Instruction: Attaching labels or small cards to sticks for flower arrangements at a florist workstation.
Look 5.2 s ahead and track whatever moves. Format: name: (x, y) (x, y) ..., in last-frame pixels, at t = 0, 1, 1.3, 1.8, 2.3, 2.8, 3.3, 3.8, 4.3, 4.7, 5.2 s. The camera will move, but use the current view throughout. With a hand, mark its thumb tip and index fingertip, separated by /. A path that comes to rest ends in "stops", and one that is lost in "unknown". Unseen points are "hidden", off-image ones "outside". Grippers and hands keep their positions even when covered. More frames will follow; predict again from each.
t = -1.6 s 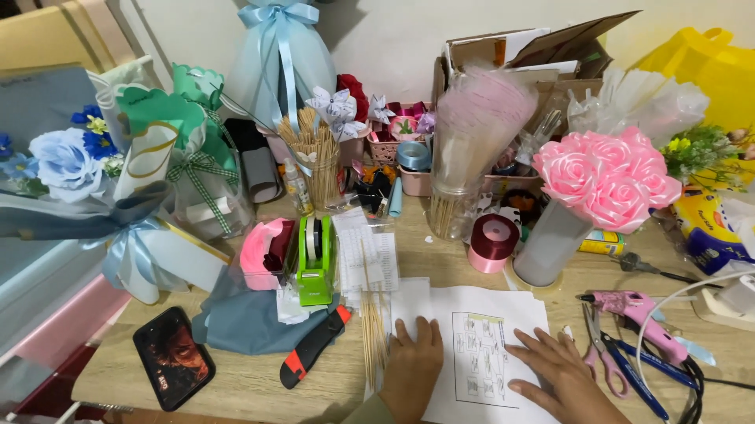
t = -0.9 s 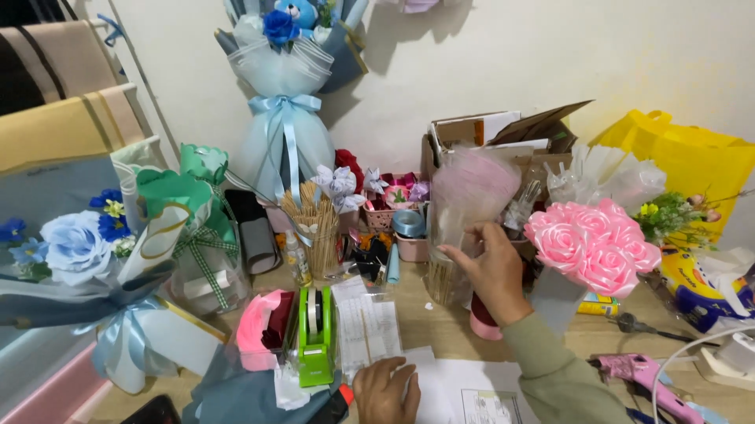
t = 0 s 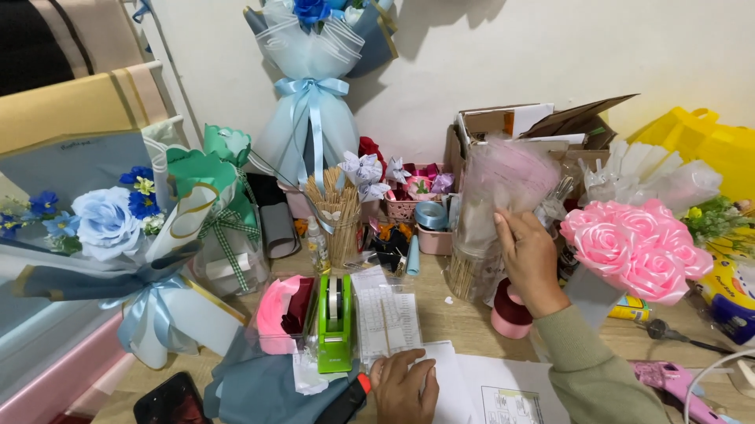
clear plastic sleeve on a wooden stick: (486, 218) (498, 310) (499, 342) (481, 336) (482, 335) (524, 415) (523, 373) (506, 368) (424, 361) (419, 354) (403, 358)
stack of white paper slips: (446, 375) (446, 375) (446, 375) (446, 375) (446, 375) (446, 375) (446, 375) (446, 375) (446, 375) (447, 391) (470, 367)
left hand: (432, 369)/(433, 366) (468, 351)/(463, 326) (504, 366)/(485, 333) (484, 348)/(467, 314) (503, 364)/(494, 345) (477, 364)/(463, 356) (448, 367)/(441, 352) (517, 403)/(498, 358) (439, 401)/(435, 408) (436, 401)/(431, 412) (424, 385)/(418, 395)
right hand: (498, 220)/(494, 210) (523, 356)/(531, 295) (514, 374)/(523, 326) outside/(493, 411) (519, 419)/(502, 388) (521, 372)/(520, 374) (512, 386)/(515, 391) (507, 382)/(502, 377) (472, 392)/(469, 368) (439, 378)/(441, 387) (471, 362)/(467, 351)

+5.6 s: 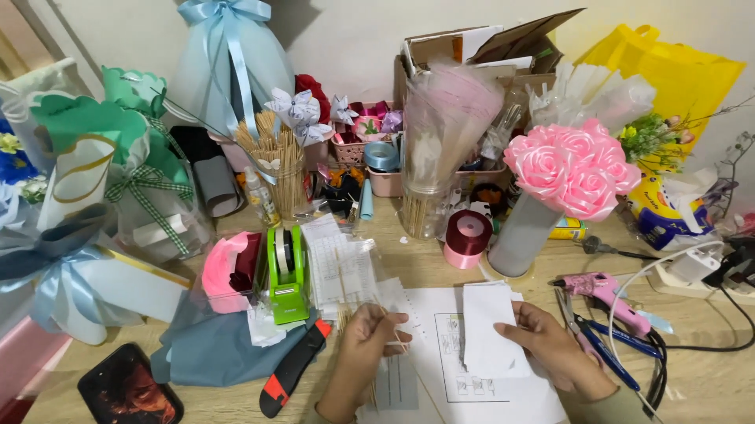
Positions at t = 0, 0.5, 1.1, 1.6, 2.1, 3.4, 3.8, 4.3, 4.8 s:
clear plastic sleeve on a wooden stick: (377, 300) (369, 312) (364, 307) (437, 316) (429, 303) (427, 285) (433, 295) (430, 292) (438, 298)
stack of white paper slips: (493, 330) (403, 310) (436, 298) (503, 329) (507, 331) (503, 323) (503, 321) (494, 314) (494, 323)
left hand: (391, 316)/(386, 321) (382, 320)/(379, 333) (387, 323)/(382, 330) (441, 338)/(438, 320) (428, 320)/(434, 314) (421, 293)/(428, 297) (427, 301)/(435, 298) (430, 302)/(438, 306) (435, 306)/(441, 306)
right hand: (497, 327)/(491, 309) (404, 302)/(404, 282) (441, 291)/(437, 268) (491, 330)/(514, 298) (510, 316)/(514, 303) (497, 315)/(499, 296) (506, 313)/(512, 295) (509, 310)/(505, 274) (526, 263)/(526, 269)

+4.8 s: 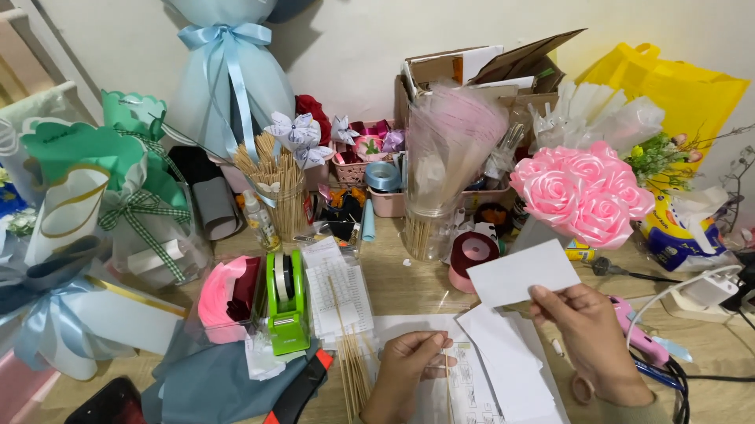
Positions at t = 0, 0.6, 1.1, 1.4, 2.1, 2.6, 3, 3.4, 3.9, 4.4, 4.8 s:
clear plastic sleeve on a wooden stick: (444, 327) (440, 325) (445, 328) (440, 329) (444, 325) (443, 329) (446, 333) (443, 334) (443, 336) (439, 354) (442, 360)
paper slip with a printed table: (523, 273) (477, 274) (479, 323) (463, 334) (466, 269) (468, 272) (460, 295) (444, 304) (443, 323) (440, 356) (443, 363)
right hand: (535, 290)/(535, 296) (492, 282)/(495, 290) (479, 324)/(469, 303) (466, 328)/(454, 317) (477, 267)/(485, 265) (478, 270)/(495, 274) (468, 285)/(481, 287) (452, 297)/(457, 293) (451, 292)/(443, 273) (445, 314)/(442, 313) (444, 324)/(447, 331)

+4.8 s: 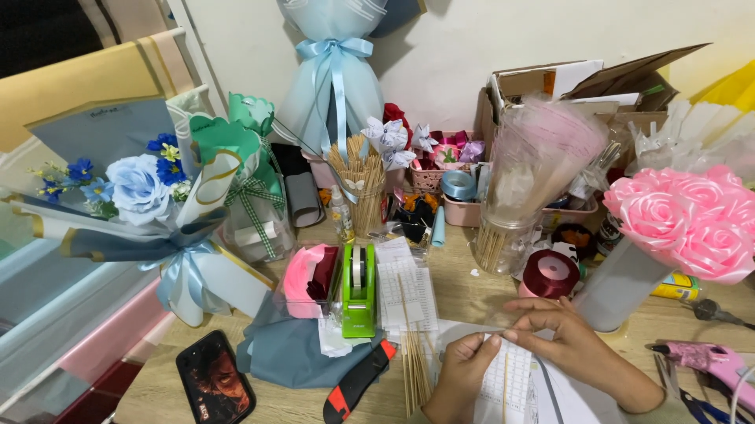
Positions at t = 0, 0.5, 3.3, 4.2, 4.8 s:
clear plastic sleeve on a wooden stick: (506, 371) (439, 296) (414, 302) stops
clear plastic sleeve on a wooden stick: hidden hidden (484, 274) (496, 312) (489, 314)
paper slip with a printed table: (506, 375) (439, 299) (414, 302) stops
left hand: (499, 338)/(511, 341) (430, 270)/(431, 256) (488, 295)/(477, 277) (502, 332)/(497, 323) (495, 329)/(496, 324)
right hand: (510, 336)/(513, 345) (598, 357)/(592, 342) (597, 395)/(596, 365) (607, 386)/(605, 361) (614, 378)/(613, 368)

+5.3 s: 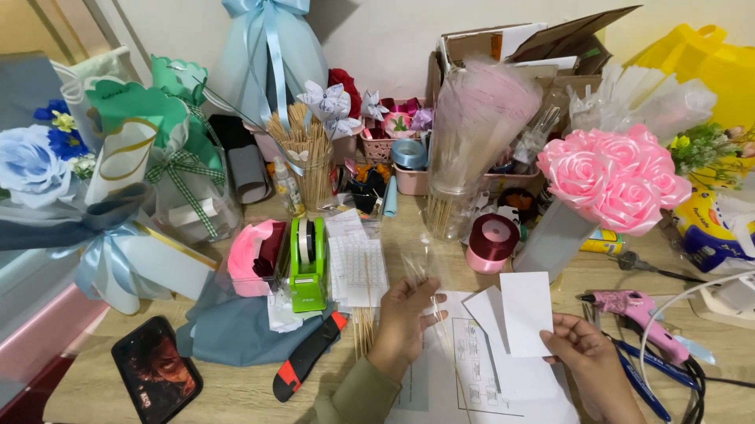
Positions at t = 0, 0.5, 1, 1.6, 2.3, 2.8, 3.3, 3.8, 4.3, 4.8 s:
clear plastic sleeve on a wooden stick: (425, 273) (438, 263) (466, 284) (483, 308) (477, 308) (476, 310) (471, 315) (476, 313) (477, 316) (473, 320)
white paper slip with small edge marks: (526, 313) (544, 319) (566, 270) (524, 257) (526, 274) (503, 251) (488, 279) (497, 274) (494, 280) (482, 292)
left hand: (437, 280)/(431, 284) (450, 281)/(442, 269) (461, 295)/(470, 300) (474, 325)/(481, 328) (471, 324)/(477, 328) (471, 325)/(475, 330) (463, 320)/(471, 328) (462, 320)/(472, 319) (468, 324)/(472, 321) (469, 320)/(476, 324)
right hand: (545, 335)/(546, 318) (544, 330)/(547, 335) (563, 292)/(556, 298) (529, 274)/(514, 267) (563, 257)/(536, 249) (521, 267)/(539, 222) (498, 287)/(502, 233) (507, 282)/(506, 224) (508, 288)/(495, 229) (492, 298)/(489, 271)

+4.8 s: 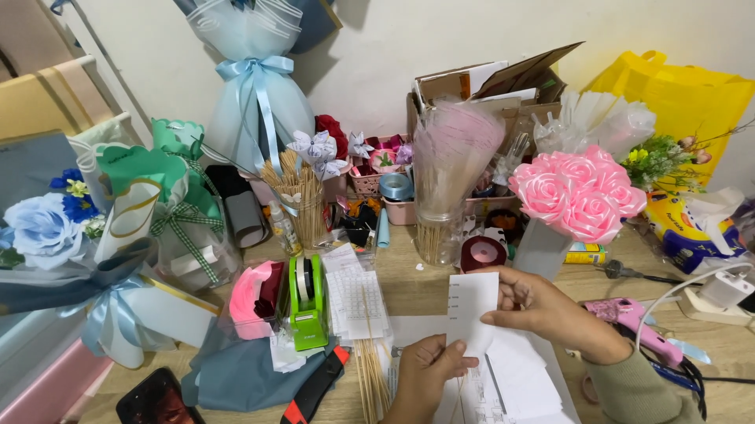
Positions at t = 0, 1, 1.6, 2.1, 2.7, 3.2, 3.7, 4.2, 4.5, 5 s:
clear plastic sleeve on a wooden stick: (467, 342) (473, 350) (473, 372) (472, 363) (411, 305) (363, 297) (362, 297) (366, 298) (366, 294) (373, 286)
white paper slip with small edge marks: (472, 313) (475, 331) (473, 372) (472, 363) (411, 305) (363, 297) (362, 297) (366, 298) (366, 294) (373, 286)
pile of sleeved paper slips on sticks: (354, 300) (354, 300) (354, 300) (354, 300) (354, 300) (354, 300) (352, 296) (358, 299) (359, 296) (367, 288)
left hand: (464, 342)/(471, 345) (465, 342)/(470, 337) (465, 340)/(469, 332) (458, 320)/(464, 312) (423, 346)/(408, 324) (375, 323)/(346, 304) (378, 357)/(351, 336) (347, 361)/(343, 324) (356, 356)/(340, 322) (359, 356)/(347, 319)
right hand: (481, 317)/(476, 292) (485, 303)/(473, 281) (478, 335)/(472, 333) (487, 369)/(479, 317) (500, 337)/(494, 300) (533, 345)/(528, 324) (544, 353)/(535, 338) (545, 358)/(534, 341) stops

